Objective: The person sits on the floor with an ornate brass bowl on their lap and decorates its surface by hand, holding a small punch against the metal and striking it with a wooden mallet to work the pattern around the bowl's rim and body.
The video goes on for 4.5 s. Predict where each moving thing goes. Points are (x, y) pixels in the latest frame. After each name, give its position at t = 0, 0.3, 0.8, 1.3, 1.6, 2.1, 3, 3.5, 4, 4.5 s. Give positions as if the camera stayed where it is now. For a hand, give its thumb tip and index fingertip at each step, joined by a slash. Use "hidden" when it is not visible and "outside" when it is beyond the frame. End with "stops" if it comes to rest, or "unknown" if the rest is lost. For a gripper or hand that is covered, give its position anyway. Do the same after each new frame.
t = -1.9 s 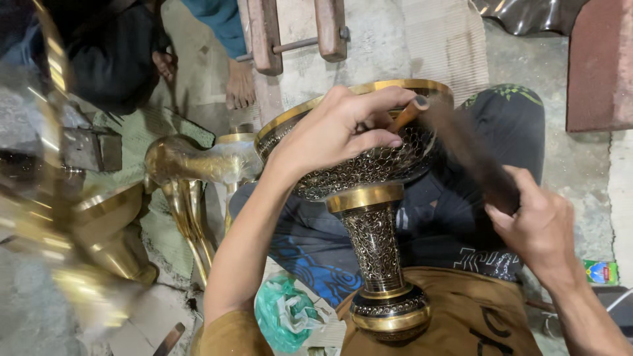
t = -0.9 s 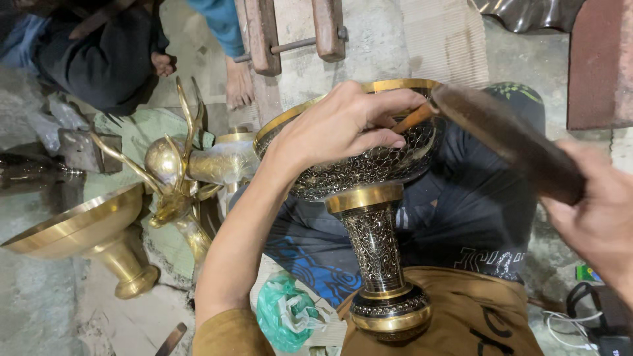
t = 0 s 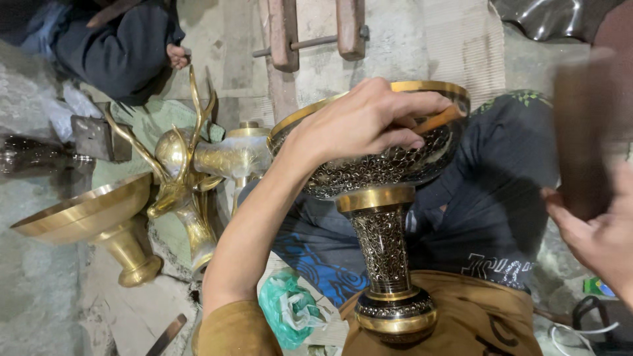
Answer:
small orange metal punch: (440, 119) (441, 118) (446, 115) (441, 104) (448, 103) (449, 105) (451, 105) (454, 103) (456, 97) (435, 92)
dark wooden mallet stick: (584, 138) (554, 149) (542, 155) (535, 147) (501, 159) (536, 140) (548, 156) (597, 136) outside (514, 153)
left hand: (424, 143)/(454, 102) (423, 144)/(457, 102) (426, 142)/(460, 99) (431, 128)/(449, 84) (432, 130)/(462, 83) (433, 131)/(461, 85) (434, 131)/(465, 89) (433, 130)/(467, 86) (442, 123)/(470, 76) (437, 120)/(441, 76)
right hand: (550, 200)/(570, 169) (549, 199)/(573, 165) (555, 196)/(573, 172) (556, 197)/(567, 161) (528, 206)/(541, 163) (553, 185)/(575, 145) (554, 193)/(570, 164) (560, 191)/(581, 157) (582, 181)/(584, 194) (542, 197)/(554, 153)

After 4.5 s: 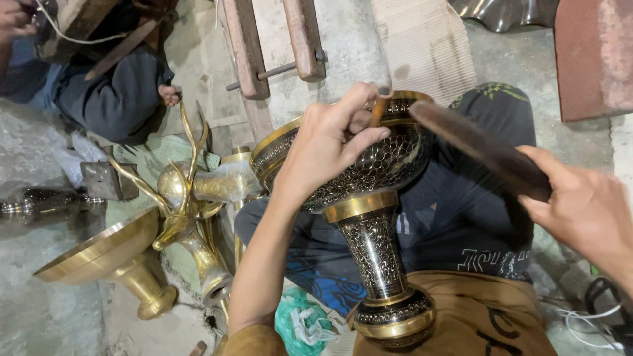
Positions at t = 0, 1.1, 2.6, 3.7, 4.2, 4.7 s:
small orange metal punch: (379, 107) (383, 105) (383, 103) (356, 124) (358, 122) (361, 122)
dark wooden mallet stick: (482, 149) (538, 95) (616, 135) (483, 107) (489, 103) (499, 107)
left hand: (386, 132)/(381, 92) (387, 131)/(381, 89) (386, 126)/(382, 83) (368, 145)/(354, 112) stops
right hand: (515, 189)/(519, 145) (544, 146)/(552, 94) (547, 140)/(549, 95) (557, 136)/(535, 89) (545, 131)/(527, 82) (551, 139)/(527, 97)

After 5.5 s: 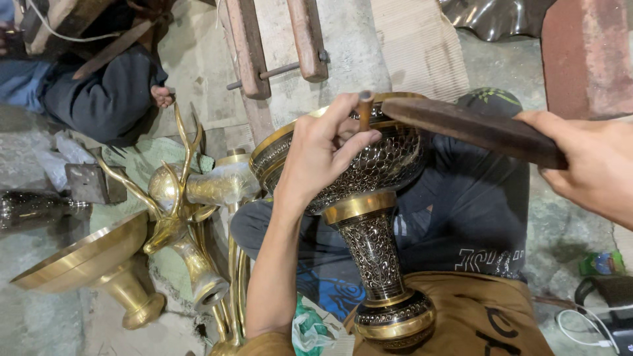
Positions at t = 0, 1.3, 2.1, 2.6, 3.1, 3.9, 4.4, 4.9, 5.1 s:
small orange metal punch: (365, 111) (343, 157) (362, 167) (363, 171) (359, 163) (343, 149) (333, 162) (333, 171) (334, 178)
dark wooden mallet stick: (477, 132) (466, 138) (469, 141) (493, 153) (493, 139) (457, 143) (458, 137) (437, 143) (435, 147)
left hand: (378, 135)/(367, 97) (359, 166)/(344, 141) (373, 182)/(360, 161) (375, 184)/(364, 159) (372, 174)/(359, 152) (365, 155)/(350, 135) (359, 157)/(340, 144) (353, 163)/(343, 153) (354, 163)/(344, 161)
right hand: (556, 158)/(527, 119) (472, 189)/(486, 167) (450, 190)/(461, 179) (455, 193)/(465, 187) (454, 194)/(463, 180) (485, 178)/(487, 145) (504, 160)/(498, 125) (537, 147)/(512, 100) (530, 149)/(498, 102)

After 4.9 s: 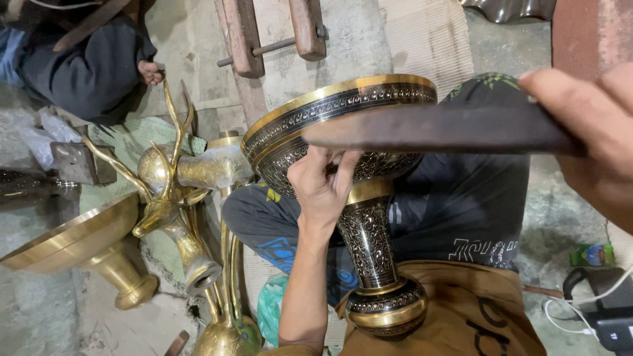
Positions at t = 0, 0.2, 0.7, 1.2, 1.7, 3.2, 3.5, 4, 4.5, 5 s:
small orange metal punch: (332, 156) (332, 164) (334, 160) (333, 159) (335, 158) (325, 140) (344, 126) (320, 125) (407, 143) (417, 156)
dark wooden mallet stick: (445, 130) (442, 134) (450, 129) (454, 122) (458, 121) (441, 98) (447, 86) (472, 124) (459, 162) (478, 183)
left hand: (354, 149)/(343, 138) (355, 148)/(344, 146) (355, 150)/(346, 138) (360, 147)/(351, 140) (359, 144)/(349, 143) (351, 140)/(332, 124) (356, 140)/(340, 119) (341, 128)/(324, 107) (395, 166)/(411, 133) (394, 169)/(428, 150)
right hand: (553, 136)/(532, 84) (545, 139)/(516, 86) (550, 128)/(526, 80) (561, 131)/(524, 88) (556, 120)/(530, 88) (508, 130)/(502, 76) (523, 116)/(503, 79) (537, 145)/(532, 108) (473, 204)/(486, 180) (479, 205)/(501, 189)

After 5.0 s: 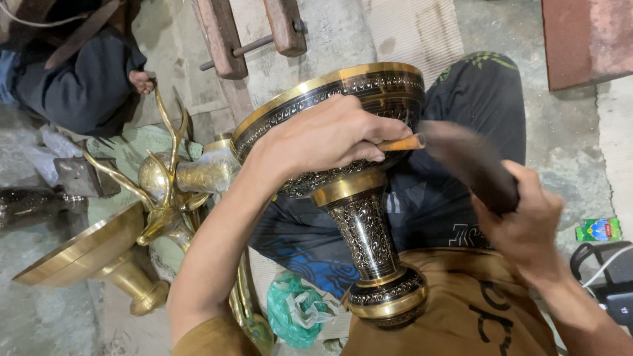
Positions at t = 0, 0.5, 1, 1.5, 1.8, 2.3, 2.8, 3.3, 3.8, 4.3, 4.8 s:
small orange metal punch: (403, 143) (403, 131) (396, 138) (398, 131) (397, 131) (402, 131) (401, 131) (404, 138) (409, 148) (414, 136) (406, 141)
dark wooden mallet stick: (472, 165) (471, 150) (461, 149) (504, 132) (462, 142) (468, 146) (516, 137) (450, 159) (462, 172) (476, 155) (485, 151)
left hand: (381, 158)/(413, 136) (394, 149)/(409, 118) (383, 156)/(396, 130) (388, 147)/(404, 124) (387, 148)/(400, 120) (387, 148)/(393, 123) (385, 150)/(397, 120) (396, 159)/(396, 135) (400, 162)/(417, 143) (400, 156)/(417, 130) (390, 160)/(394, 137)
right hand: (474, 188)/(495, 170) (465, 197)/(482, 165) (482, 173)/(502, 140) (483, 176)/(503, 138) (479, 176)/(504, 139) (479, 178)/(494, 148) (478, 181)/(496, 146) (475, 202)/(482, 156) (475, 197)/(504, 165) (475, 198)/(495, 155) (490, 180)/(506, 147)

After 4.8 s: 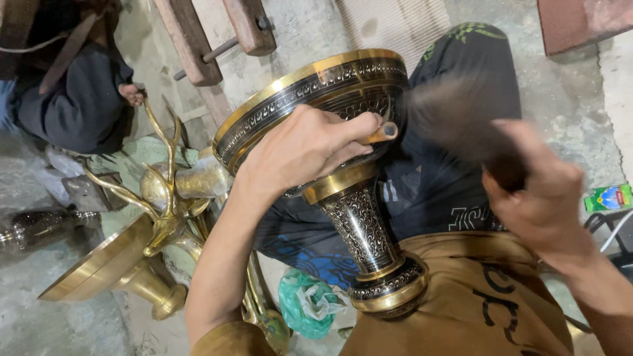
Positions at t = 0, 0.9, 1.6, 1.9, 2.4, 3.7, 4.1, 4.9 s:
small orange metal punch: (381, 133) (383, 127) (382, 125) (386, 127) (389, 124) (383, 125) (383, 122) (384, 119)
dark wooden mallet stick: (470, 133) (503, 116) (468, 135) (473, 129) (447, 135) (490, 116) (479, 113) (480, 117)
left hand: (367, 155)/(367, 130) (371, 145)/(366, 123) (373, 144)/(381, 118) (371, 145)/(378, 122) (381, 146)/(375, 122) (381, 143)/(371, 124) (379, 142)/(369, 121) (378, 143)/(376, 116)
right hand: (479, 163)/(491, 127) (483, 163)/(496, 120) (478, 168)/(496, 127) (486, 176)/(494, 132) (485, 182)/(487, 136) (510, 157)/(514, 106) (504, 148)/(508, 102) (502, 151)/(504, 104)

